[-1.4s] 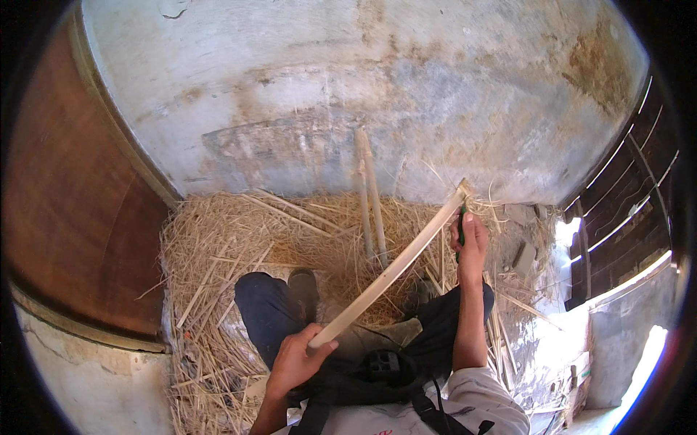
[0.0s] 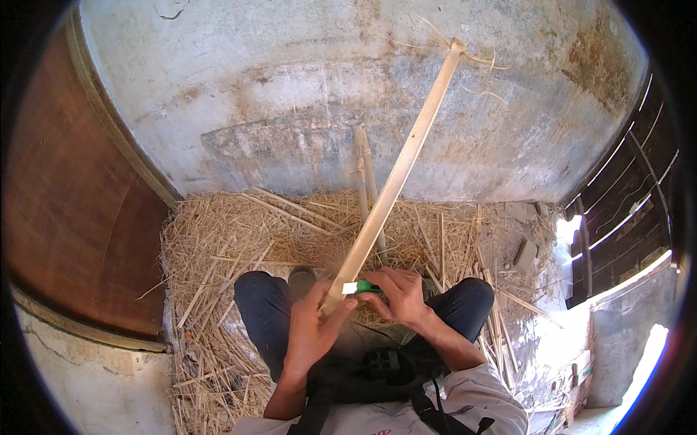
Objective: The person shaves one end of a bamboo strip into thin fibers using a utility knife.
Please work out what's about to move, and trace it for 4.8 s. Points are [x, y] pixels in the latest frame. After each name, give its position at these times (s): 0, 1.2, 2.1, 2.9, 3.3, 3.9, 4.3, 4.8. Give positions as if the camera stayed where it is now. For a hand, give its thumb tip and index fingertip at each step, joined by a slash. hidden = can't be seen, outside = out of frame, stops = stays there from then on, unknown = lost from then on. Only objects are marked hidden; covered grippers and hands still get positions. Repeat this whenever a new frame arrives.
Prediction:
long bamboo strip: [394, 187] [392, 193] [392, 228] [388, 270] [379, 275] [370, 240] [371, 244] [374, 248]
green utility knife: [365, 287] [378, 273] [408, 245] [458, 216] [436, 234] [382, 266] [384, 266] [393, 259]
left hand: [352, 303]/[342, 288] [354, 305]/[344, 301] [334, 336]/[326, 336] [318, 358]/[309, 357] [330, 337]/[313, 311] [350, 290]/[346, 281] [351, 294]/[348, 287] [349, 304]/[349, 299]
right hand: [359, 296]/[365, 278] [372, 279]/[381, 263] [401, 250]/[406, 241] [449, 217]/[442, 212] [408, 231]/[407, 231] [374, 273]/[380, 257] [373, 274]/[383, 258] [384, 266]/[391, 252]

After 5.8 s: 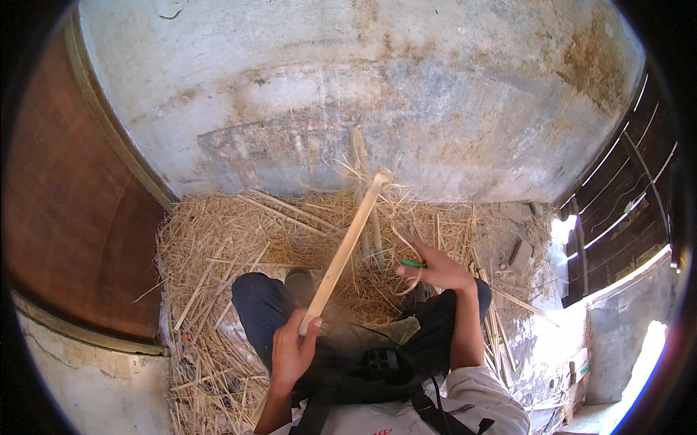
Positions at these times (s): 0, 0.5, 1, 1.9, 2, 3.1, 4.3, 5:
long bamboo strip: [338, 264] [343, 247] [364, 243] [366, 248] [366, 248] [367, 256] [363, 272] [365, 276]
green utility knife: [412, 263] [440, 224] [371, 277] [375, 274] [376, 271] [372, 279] [388, 259] [401, 245]
left hand: [319, 320]/[315, 316] [316, 305]/[319, 288] [335, 302]/[336, 280] [342, 308]/[338, 282] [342, 308]/[338, 282] [340, 312]/[344, 295] [340, 318]/[339, 299] [337, 328]/[337, 310]
right hand: [399, 266]/[407, 238] [433, 231]/[441, 220] [362, 288]/[370, 267] [368, 282]/[377, 265] [369, 280]/[379, 263] [366, 288]/[374, 273] [382, 268]/[389, 252] [399, 250]/[404, 238]

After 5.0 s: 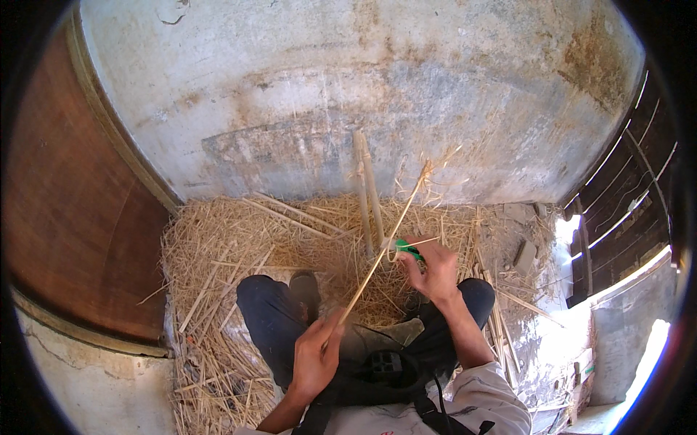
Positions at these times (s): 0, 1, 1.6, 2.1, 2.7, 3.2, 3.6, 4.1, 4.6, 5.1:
long bamboo strip: [368, 277] [337, 270] [363, 264] [372, 264] [374, 261] [372, 272] [378, 294] [377, 267] [378, 263] [376, 287]
green utility knife: [404, 247] [439, 226] [388, 277] [375, 293] [388, 278] [402, 261] [455, 222] [384, 280] [389, 274] [430, 233]
left hand: [341, 329]/[341, 311] [321, 323]/[311, 302] [344, 319]/[334, 292] [348, 319]/[345, 295] [347, 319]/[345, 296] [345, 325]/[343, 304] [347, 341]/[347, 327] [346, 317]/[357, 315] [346, 320]/[350, 309] [343, 339]/[345, 329]
right hand: [402, 252]/[407, 240] [439, 232]/[443, 216] [379, 287]/[386, 268] [370, 301]/[376, 281] [379, 291]/[387, 271] [393, 271]/[401, 255] [446, 221]/[449, 213] [378, 289]/[388, 272] [384, 281]/[393, 266] [424, 239]/[429, 230]

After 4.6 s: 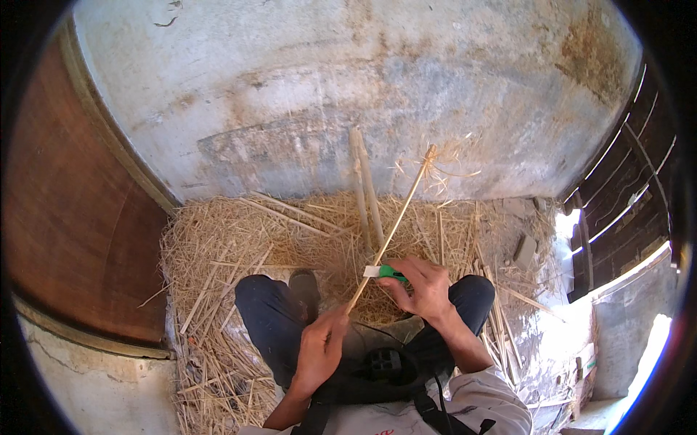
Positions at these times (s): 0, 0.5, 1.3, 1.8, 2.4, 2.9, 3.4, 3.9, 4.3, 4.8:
long bamboo strip: [376, 261] [374, 286] [373, 269] [369, 256] [374, 262] [353, 240] [364, 223] [352, 233] [378, 239] [379, 242]
green utility knife: [387, 272] [428, 230] [405, 264] [381, 288] [398, 271] [419, 256] [386, 284] [404, 265] [379, 272] [380, 274]
left hand: [344, 319]/[348, 308] [342, 338]/[344, 329] [340, 316]/[354, 312] [341, 309]/[351, 299] [342, 304]/[345, 295] [341, 296]/[340, 283] [359, 289]/[355, 279] [339, 282]/[337, 265] [345, 295]/[353, 287] [346, 303]/[350, 287]
right hand: [382, 280]/[390, 264] [422, 237]/[427, 227] [397, 270]/[403, 257] [376, 292]/[381, 275] [397, 279]/[398, 262] [412, 261]/[415, 254] [384, 287]/[379, 287] [397, 271]/[396, 259] [371, 283]/[381, 265] [372, 283]/[383, 265]

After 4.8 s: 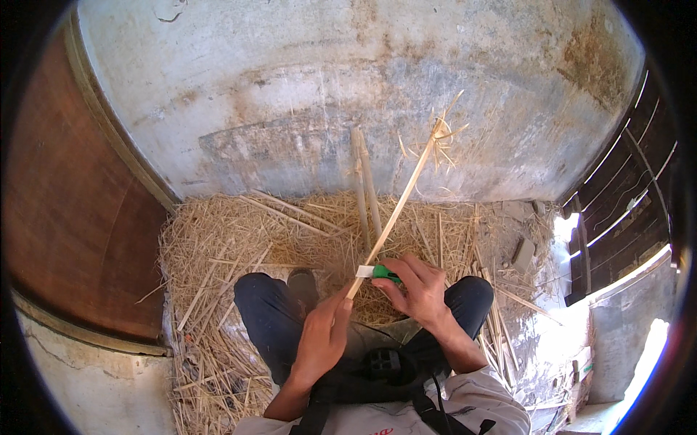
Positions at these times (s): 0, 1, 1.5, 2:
long bamboo strip: [380, 241] [377, 267] [366, 259] [372, 258]
green utility knife: [381, 273] [418, 233] [394, 272] [377, 282]
left hand: [347, 302]/[351, 286] [346, 320]/[347, 317] [340, 315]/[341, 298] [348, 311]/[347, 287]
right hand: [372, 282]/[384, 264] [415, 236]/[422, 225] [388, 278]/[396, 263] [371, 292]/[381, 274]

